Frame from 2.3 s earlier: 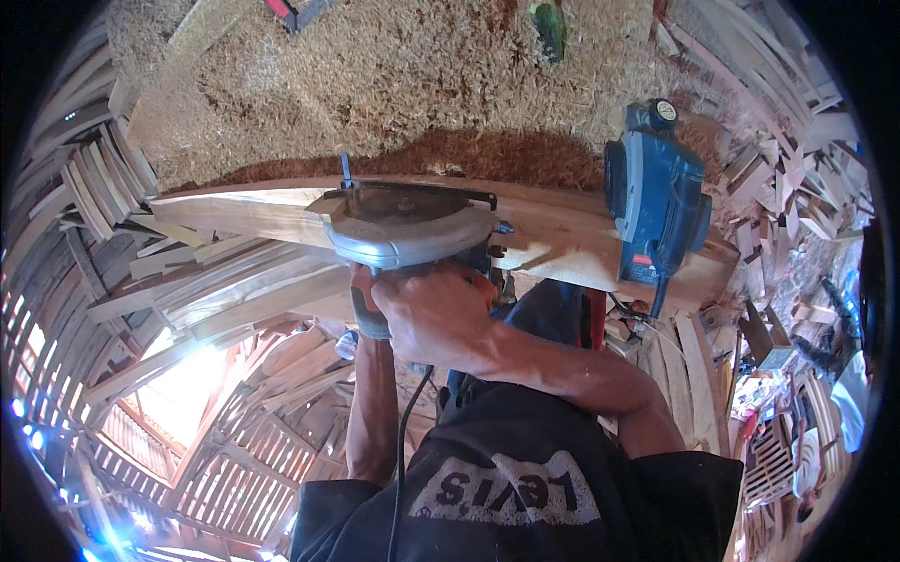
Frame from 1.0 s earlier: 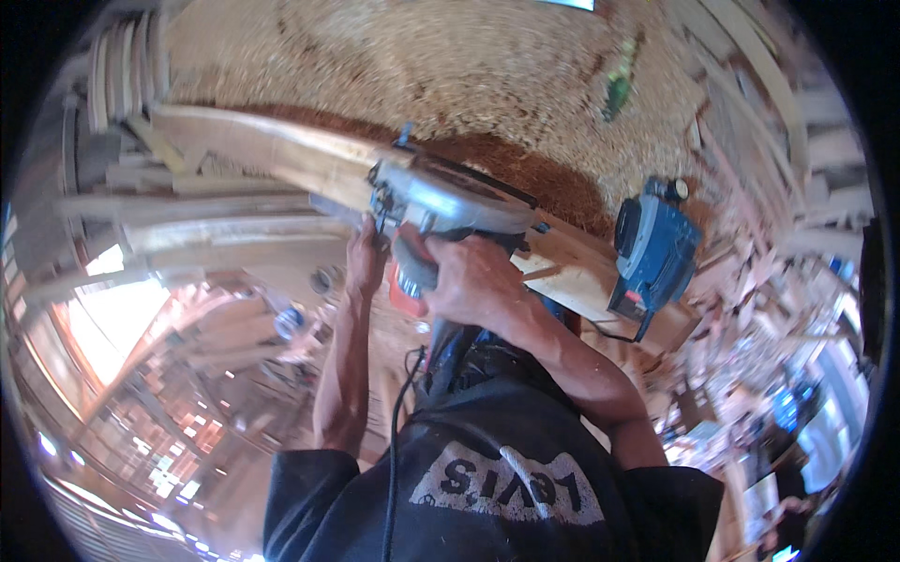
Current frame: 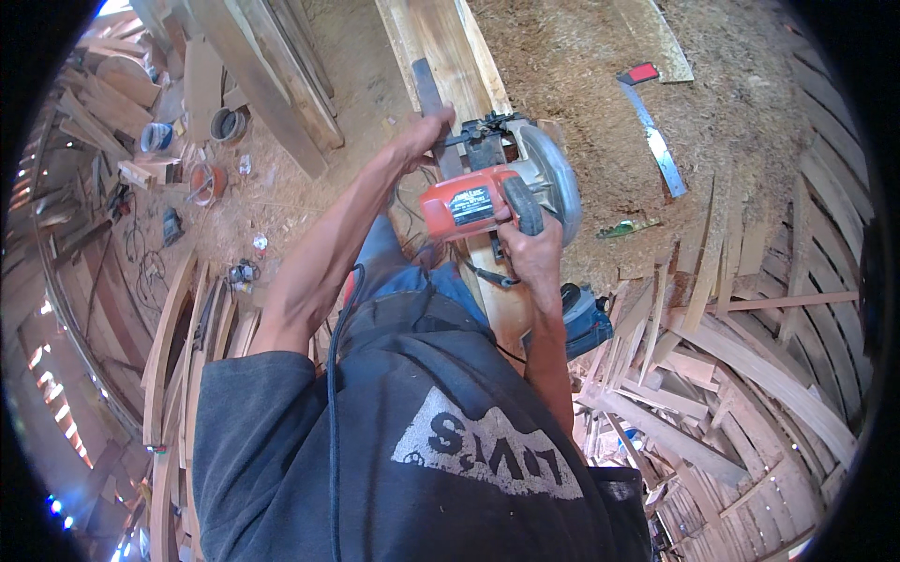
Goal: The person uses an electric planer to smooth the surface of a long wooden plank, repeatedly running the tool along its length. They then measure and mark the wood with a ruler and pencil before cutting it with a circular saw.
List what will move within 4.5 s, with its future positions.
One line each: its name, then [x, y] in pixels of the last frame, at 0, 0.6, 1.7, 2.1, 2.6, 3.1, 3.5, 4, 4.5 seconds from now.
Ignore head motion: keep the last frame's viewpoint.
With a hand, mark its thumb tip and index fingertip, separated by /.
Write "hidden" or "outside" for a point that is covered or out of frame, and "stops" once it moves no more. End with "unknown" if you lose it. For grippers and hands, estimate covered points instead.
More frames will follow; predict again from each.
red and silver circular saw: [499, 185] [497, 189] [489, 191] [493, 201] [496, 208] [495, 205] [492, 191] stops
left hand: [454, 103]/[444, 124] [465, 125]/[448, 118] [462, 137]/[422, 135] [473, 136]/[415, 135] [467, 137]/[423, 140] [468, 136]/[426, 146] [465, 138]/[417, 141] [450, 121]/[421, 127] [465, 138]/[462, 145]
right hand: [500, 225]/[501, 216] [490, 224]/[495, 207] [502, 220]/[529, 212] [482, 147]/[483, 146] [474, 141]/[484, 152] [482, 146]/[478, 140] [511, 202]/[532, 188] [495, 229]/[503, 213] [485, 231]/[496, 223]

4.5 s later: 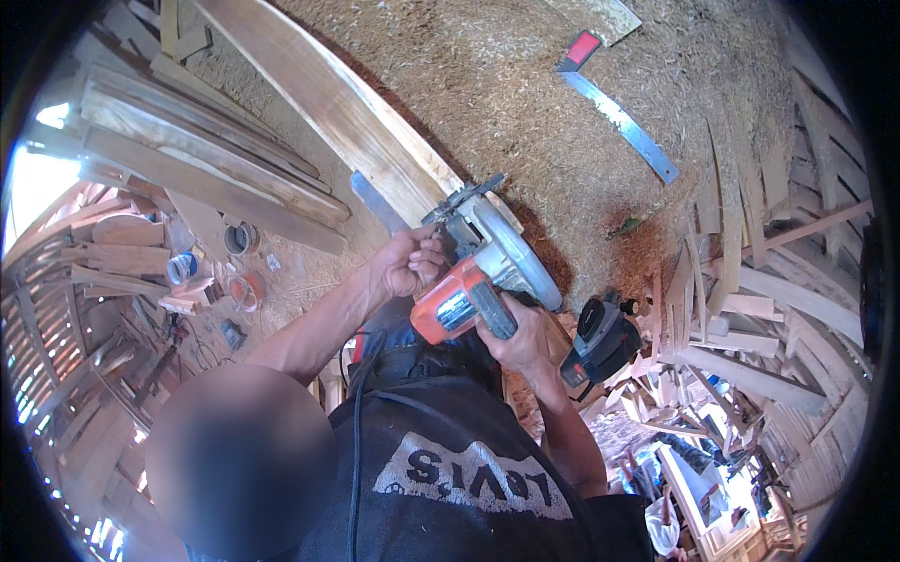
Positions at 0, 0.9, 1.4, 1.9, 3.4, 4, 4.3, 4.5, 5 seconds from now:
red and silver circular saw: [481, 270] [463, 268] [467, 268] [477, 266] [469, 242] [465, 237] [455, 235] [459, 231] [454, 224]
left hand: [435, 221]/[433, 236] [400, 208]/[406, 218] [407, 213]/[413, 225] [421, 236]/[382, 213] [404, 202]/[372, 191] [399, 196]/[368, 184] [390, 193]/[365, 181] [396, 190]/[372, 182] [390, 185]/[360, 178]
right hand: [480, 319]/[489, 302] [452, 329]/[451, 307] [449, 323]/[453, 303] [481, 314]/[488, 293] [471, 291]/[477, 273] [465, 284]/[471, 267] [458, 284]/[467, 266] [459, 275]/[470, 262] [451, 263]/[463, 253]

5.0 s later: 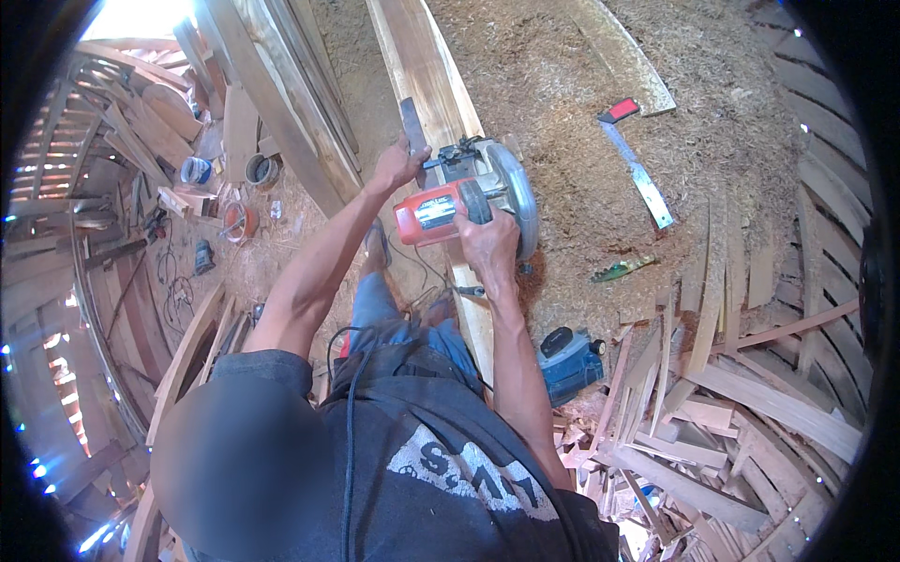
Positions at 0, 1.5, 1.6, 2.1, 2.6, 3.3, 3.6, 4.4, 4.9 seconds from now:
red and silver circular saw: [468, 197] [460, 173] [458, 172] [453, 163] [448, 155] [445, 151] [468, 151] [454, 137] [442, 122]
left hand: [429, 150]/[406, 139] [413, 136]/[420, 119] [413, 135]/[419, 119] [402, 128]/[411, 116] [397, 122]/[409, 108] [393, 123]/[406, 102] [360, 105]/[359, 87] [447, 279]/[442, 246] [442, 253]/[419, 213]
right hand: [458, 207]/[469, 211] [449, 187]/[457, 184] [447, 185]/[456, 182] [439, 175]/[448, 172] [437, 159]/[438, 161] [424, 159]/[423, 151] [420, 160]/[421, 149] [422, 134]/[425, 134] [424, 129]/[431, 129]

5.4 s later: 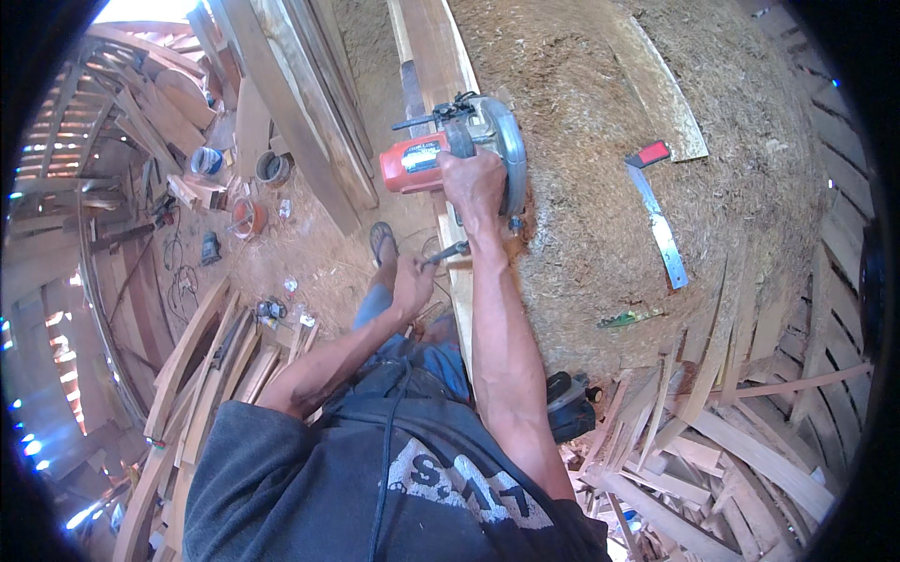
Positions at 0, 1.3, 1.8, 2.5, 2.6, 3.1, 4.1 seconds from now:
red and silver circular saw: [457, 148] [456, 124] [453, 115] [450, 99] [450, 97] [447, 90] [444, 71]
left hand: [438, 266]/[421, 254] [477, 234]/[474, 228] [478, 238]/[472, 230] [478, 243]/[474, 234] [477, 244]/[474, 234] [476, 244]/[476, 236] [479, 253]/[480, 240]
right hand: [449, 155]/[458, 157] [450, 125]/[453, 135] [449, 115]/[453, 125] [445, 99]/[450, 109] [445, 97]/[450, 107] [442, 88]/[448, 97] [436, 65]/[448, 78]

